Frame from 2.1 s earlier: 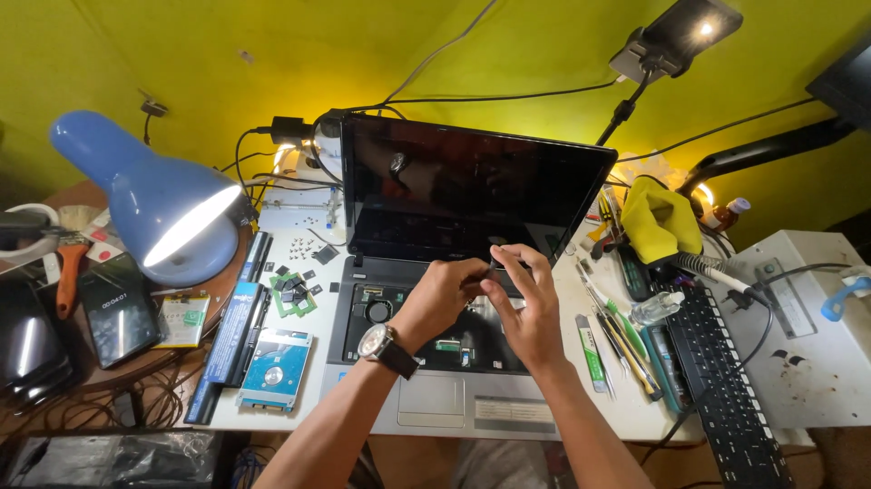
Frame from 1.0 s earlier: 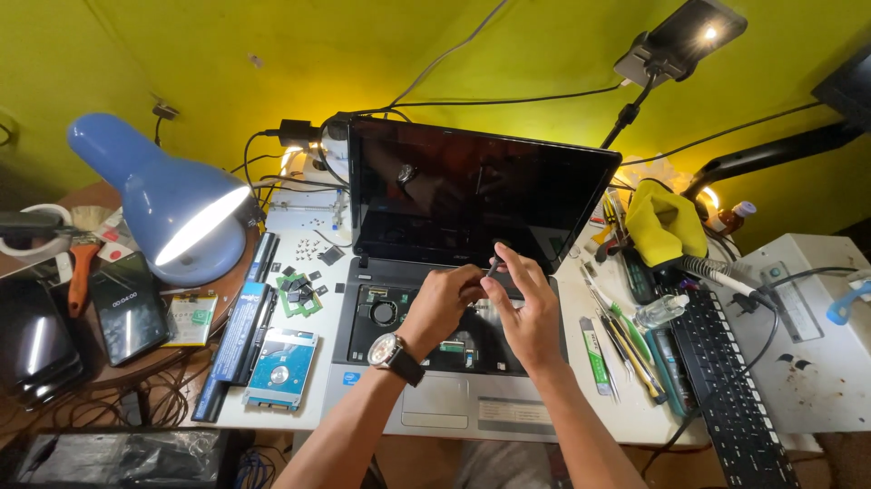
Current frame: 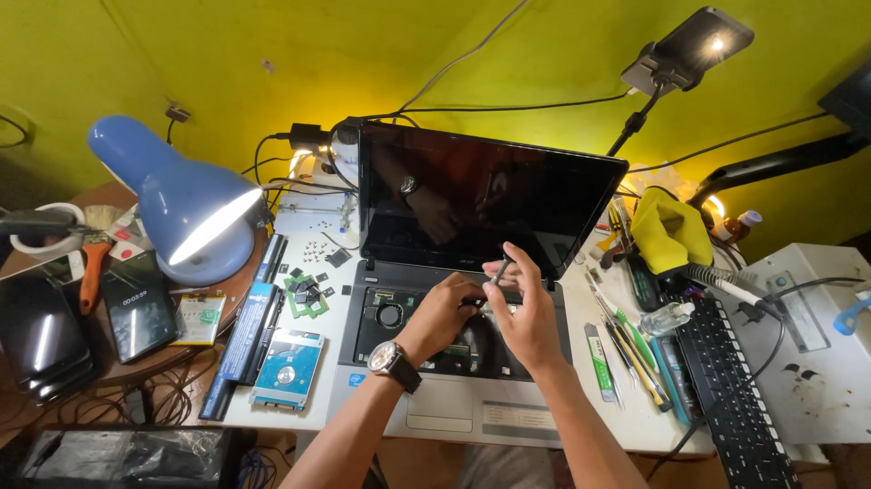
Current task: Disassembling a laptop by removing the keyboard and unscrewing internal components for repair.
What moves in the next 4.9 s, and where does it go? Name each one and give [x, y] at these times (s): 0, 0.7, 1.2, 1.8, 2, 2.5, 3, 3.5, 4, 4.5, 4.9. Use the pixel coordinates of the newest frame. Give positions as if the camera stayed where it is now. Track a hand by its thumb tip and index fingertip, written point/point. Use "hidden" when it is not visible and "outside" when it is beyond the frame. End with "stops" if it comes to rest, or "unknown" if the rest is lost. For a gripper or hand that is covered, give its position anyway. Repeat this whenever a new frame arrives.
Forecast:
silver precision screwdriver: [498, 276] [497, 272] [447, 274] [438, 267] [447, 277] [513, 310] [472, 321] [432, 309] [422, 305] [410, 292] [420, 299]
left hand: [479, 304]/[483, 295] [446, 309]/[441, 306] [293, 231]/[305, 234] [291, 229]/[305, 213] [283, 251]/[300, 232] [405, 317]/[411, 312] [377, 351]/[402, 329] [381, 355]/[404, 327] [384, 351]/[405, 324] [407, 325]/[408, 268] [417, 310]/[427, 299]
right hand: [490, 283]/[509, 242] [497, 278]/[538, 237] [447, 276]/[490, 238] [434, 276]/[472, 235] [445, 284]/[484, 243] [508, 320]/[548, 282] [468, 338]/[489, 296] [433, 321]/[450, 282] [420, 316]/[433, 279] [408, 303]/[411, 267] [413, 313]/[418, 280]

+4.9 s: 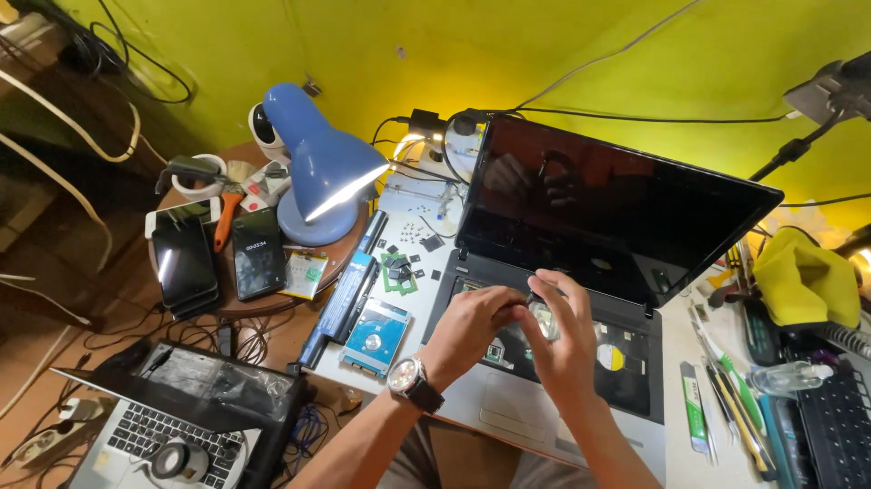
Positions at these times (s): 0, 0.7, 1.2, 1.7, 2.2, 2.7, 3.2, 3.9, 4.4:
silver precision screwdriver: [528, 299] [521, 289] [519, 288] [522, 292] [523, 290] [543, 290] [579, 280] [564, 302] [557, 303]
left hand: [518, 309]/[529, 300] [518, 307]/[513, 298] [520, 309]/[515, 296] [518, 311]/[525, 288] [516, 313]/[523, 282] [487, 320]/[495, 302] [514, 311]/[512, 311] [401, 237]/[404, 245] [402, 210]/[406, 214]
right hand: [518, 311]/[530, 279] [514, 303]/[521, 272] [506, 303]/[519, 272] [513, 300]/[524, 271] [509, 302]/[522, 265] [550, 294]/[566, 251] [593, 280]/[641, 240] [576, 307]/[607, 274] [569, 307]/[599, 276]

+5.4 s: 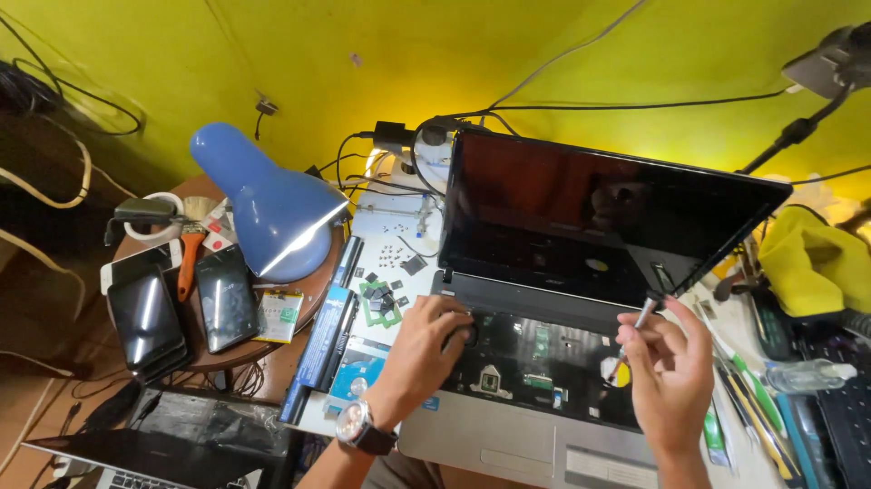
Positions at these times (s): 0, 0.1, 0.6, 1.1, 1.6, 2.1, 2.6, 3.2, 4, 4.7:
silver precision screwdriver: [636, 330] [659, 324] [691, 375] [707, 369] [713, 375] stops
left hand: [468, 331]/[472, 322] [490, 363]/[491, 340] [564, 456]/[562, 414] [568, 455]/[570, 428] [550, 430]/[552, 417] [489, 368]/[478, 347] [488, 365]/[472, 350] [429, 341]/[421, 332] [439, 310]/[430, 292] [447, 289]/[432, 266]
right hand: [628, 335]/[661, 304] [653, 337]/[661, 317] [680, 371]/[677, 355] [694, 374]/[690, 360] [607, 383]/[607, 367] [642, 385]/[647, 370] [651, 408]/[670, 386] [663, 410]/[676, 409] [665, 407]/[677, 400] [659, 389]/[680, 381]

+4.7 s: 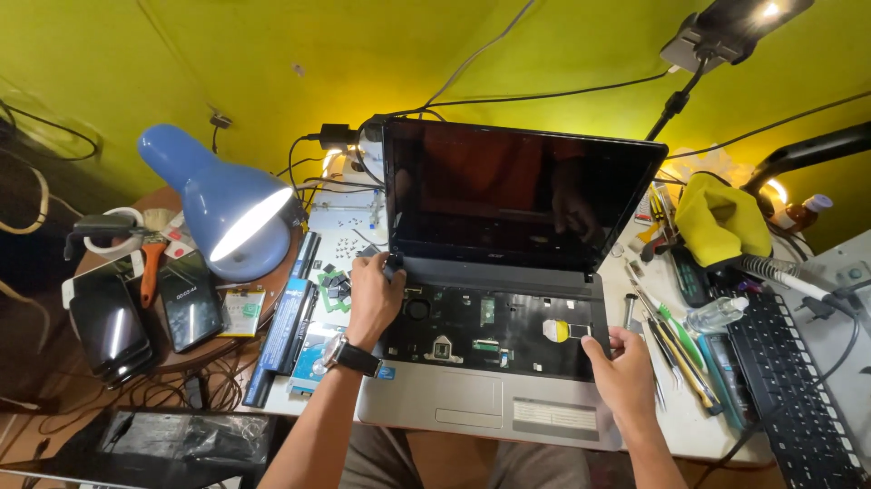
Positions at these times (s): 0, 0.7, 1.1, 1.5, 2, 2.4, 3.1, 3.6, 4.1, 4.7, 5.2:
green and silver flat pry tool: [637, 330] [637, 330] [637, 330] [637, 330] [637, 330] [637, 330] [653, 330] [663, 330] [628, 348] [207, 277] [171, 267]
left hand: [399, 270]/[386, 252] [402, 273]/[384, 264] [396, 265]/[378, 281] [371, 271]/[375, 268] [393, 309]/[381, 294] [389, 305]/[382, 291] [396, 264]/[387, 254] [391, 254]/[383, 257] [374, 262]/[389, 262] [372, 263]/[390, 258] [372, 252]/[387, 260]
right hand: [589, 337]/[610, 331] [587, 326]/[609, 314] [586, 327]/[606, 316] [588, 326]/[605, 316] [579, 316]/[605, 310] [580, 311]/[606, 304] [590, 324]/[605, 309] [644, 337]/[645, 323] [653, 376]/[667, 372] [391, 273]/[402, 223] [378, 244]/[370, 224]

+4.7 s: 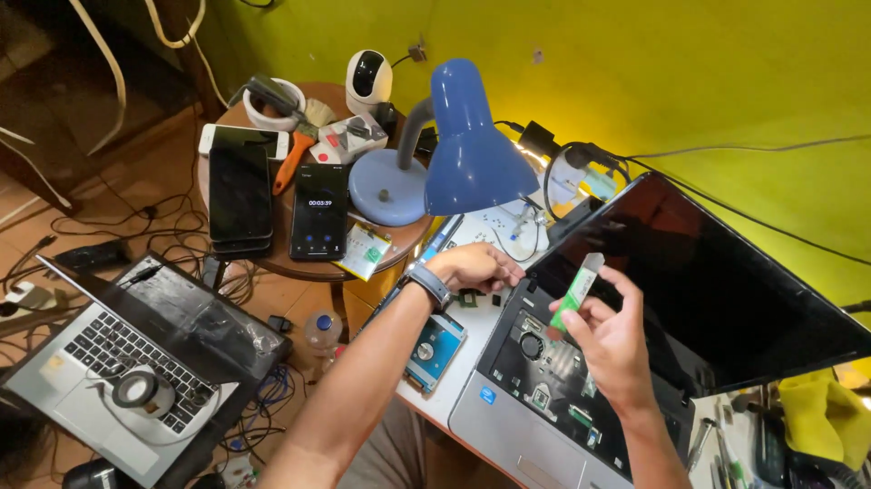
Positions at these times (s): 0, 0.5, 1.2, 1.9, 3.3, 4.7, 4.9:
green and silver flat pry tool: [576, 295] [554, 276] [497, 242] [529, 325] [430, 364] [432, 347] [448, 334]
left hand: [505, 275]/[522, 280] [509, 265]/[518, 279] [516, 219]/[516, 270] [523, 252]/[515, 278] [416, 369]/[441, 343] [432, 360]/[427, 351] [434, 353]/[450, 342]
right hand: [566, 316]/[596, 272] [573, 282]/[564, 256] [497, 261]/[509, 285] [509, 341]/[508, 319] [470, 435]/[491, 394] [456, 431]/[481, 409] [457, 431]/[480, 416]

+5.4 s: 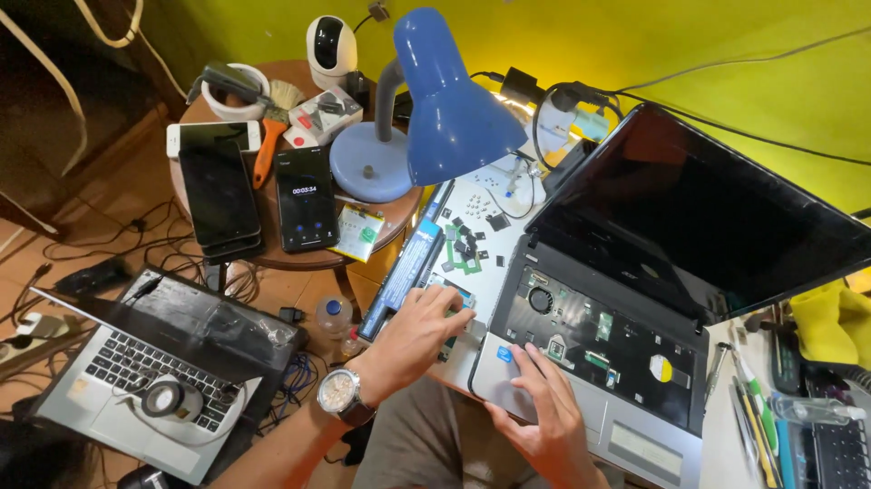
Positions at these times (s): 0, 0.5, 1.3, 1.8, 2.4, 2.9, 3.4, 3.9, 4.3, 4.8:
green and silver flat pry tool: [468, 327] [470, 329] [480, 328] [482, 321] [481, 315] [481, 315] [488, 301] stops
left hand: [438, 323]/[462, 325] [443, 326]/[459, 320] [460, 320]/[459, 332] [479, 321]/[480, 316] [486, 317]/[483, 313] [481, 318]/[482, 309] [483, 300]/[489, 301] [477, 299]/[484, 305] [472, 302]/[476, 313] [472, 299]/[472, 312]
right hand: [487, 402]/[511, 385] [486, 396]/[501, 366] [490, 401]/[506, 373] [486, 401]/[508, 376] [486, 400]/[514, 373] [490, 401]/[521, 380] [491, 401]/[516, 382] [486, 396]/[511, 386] stops

